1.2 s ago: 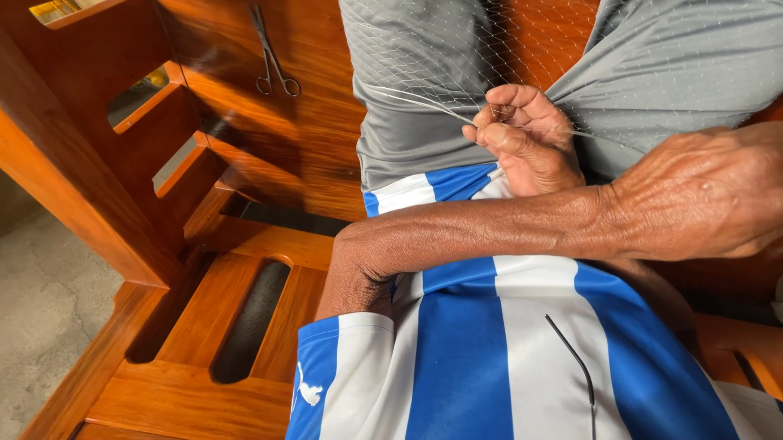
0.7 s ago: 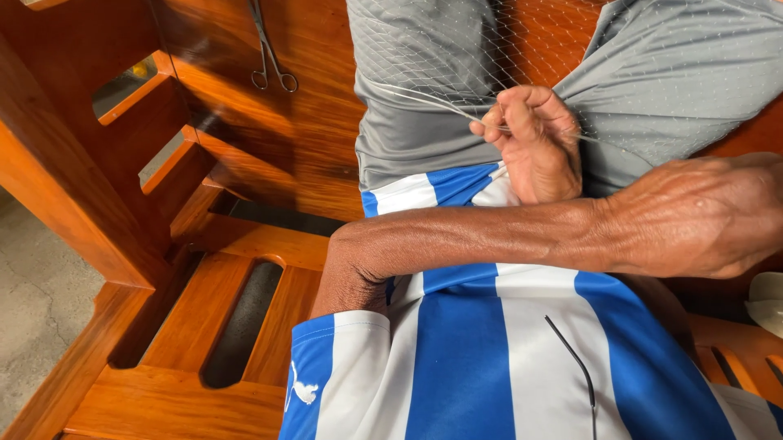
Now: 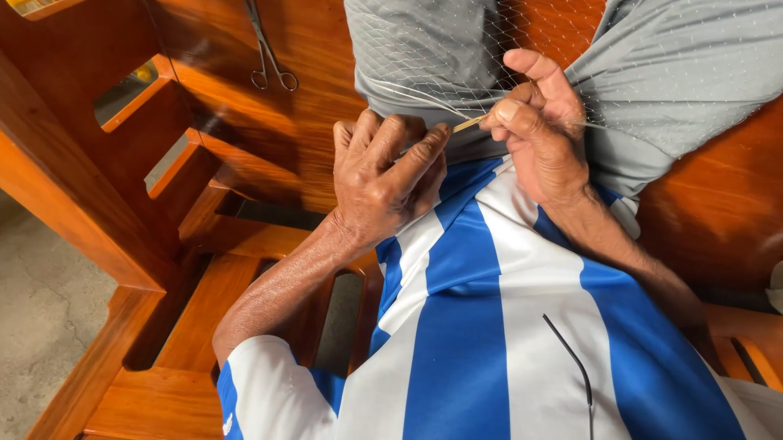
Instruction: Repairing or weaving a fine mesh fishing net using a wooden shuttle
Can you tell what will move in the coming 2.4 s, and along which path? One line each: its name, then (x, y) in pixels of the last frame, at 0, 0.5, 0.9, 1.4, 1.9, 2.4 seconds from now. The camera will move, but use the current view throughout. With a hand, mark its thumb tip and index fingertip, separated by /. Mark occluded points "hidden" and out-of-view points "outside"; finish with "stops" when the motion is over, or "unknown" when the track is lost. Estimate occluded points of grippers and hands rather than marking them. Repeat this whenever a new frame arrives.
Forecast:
wooden netting shuttle: (465, 125) (465, 120) (506, 92) (514, 83) hidden hidden
fine mesh fishing net: (509, 56) (515, 51) (529, 50) (531, 46) (532, 46) (524, 53)
left hand: (437, 142)/(447, 124) (446, 136)/(449, 124) (487, 110)/(497, 90) (489, 99)/(486, 97) unknown
right hand: (502, 108)/(507, 59) (499, 111)/(497, 70) (501, 109)/(498, 97) (510, 98)/(507, 104) (515, 94)/(495, 82) (499, 121)/(496, 85)

